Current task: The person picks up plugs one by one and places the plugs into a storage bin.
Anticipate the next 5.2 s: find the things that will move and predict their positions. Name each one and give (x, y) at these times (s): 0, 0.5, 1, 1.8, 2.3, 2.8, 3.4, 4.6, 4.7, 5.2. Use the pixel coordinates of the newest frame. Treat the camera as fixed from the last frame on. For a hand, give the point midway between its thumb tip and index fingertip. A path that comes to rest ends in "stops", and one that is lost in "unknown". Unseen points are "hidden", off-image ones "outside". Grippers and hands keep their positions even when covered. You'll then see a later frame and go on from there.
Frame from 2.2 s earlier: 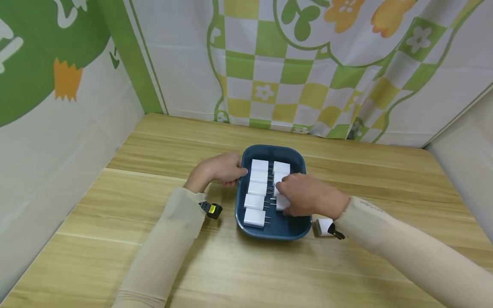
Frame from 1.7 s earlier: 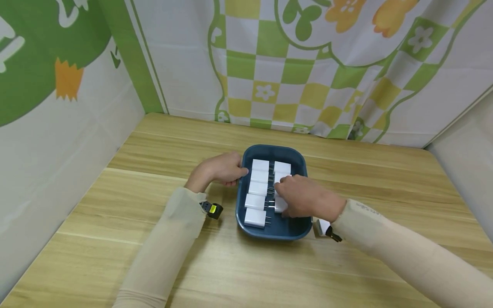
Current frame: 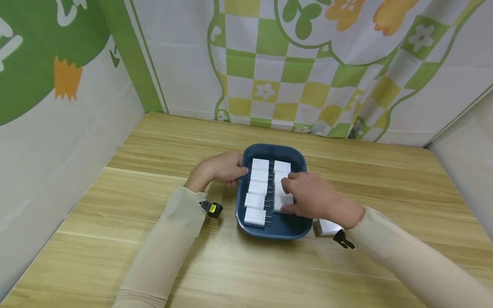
white plug: (328, 227) (328, 227) (328, 227) (330, 225) (330, 225) (332, 226) (332, 226) (331, 222) (331, 222) (336, 220)
right hand: (277, 201) (289, 196) (301, 197) (312, 221) (313, 224) (316, 219) (322, 221) (315, 221) (315, 221) (320, 219)

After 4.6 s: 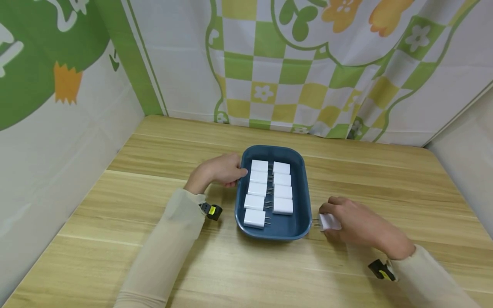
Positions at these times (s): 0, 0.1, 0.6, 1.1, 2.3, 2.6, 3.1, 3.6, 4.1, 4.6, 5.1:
white plug: (330, 222) (330, 222) (335, 220) (344, 209) (313, 201) (305, 201) (294, 203) (289, 211) (285, 217) (284, 218) (283, 221)
right hand: (314, 221) (314, 222) (319, 220) (326, 210) (298, 202) (288, 201) (279, 204) (274, 211) (271, 217) stops

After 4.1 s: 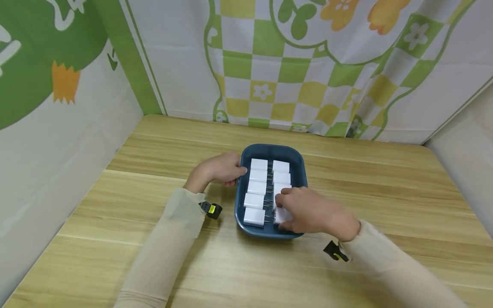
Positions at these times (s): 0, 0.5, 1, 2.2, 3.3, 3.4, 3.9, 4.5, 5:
right hand: (270, 215) (271, 217) (271, 218) (270, 217) (265, 172) (266, 172) (264, 176) (265, 183) (264, 190)

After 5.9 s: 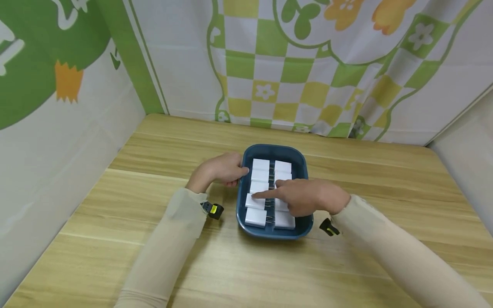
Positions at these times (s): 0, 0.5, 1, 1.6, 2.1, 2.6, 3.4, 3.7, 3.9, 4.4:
right hand: (266, 201) (266, 205) (264, 200) (263, 203) (261, 210) (256, 220) (271, 195) (295, 176) (299, 182) (301, 187)

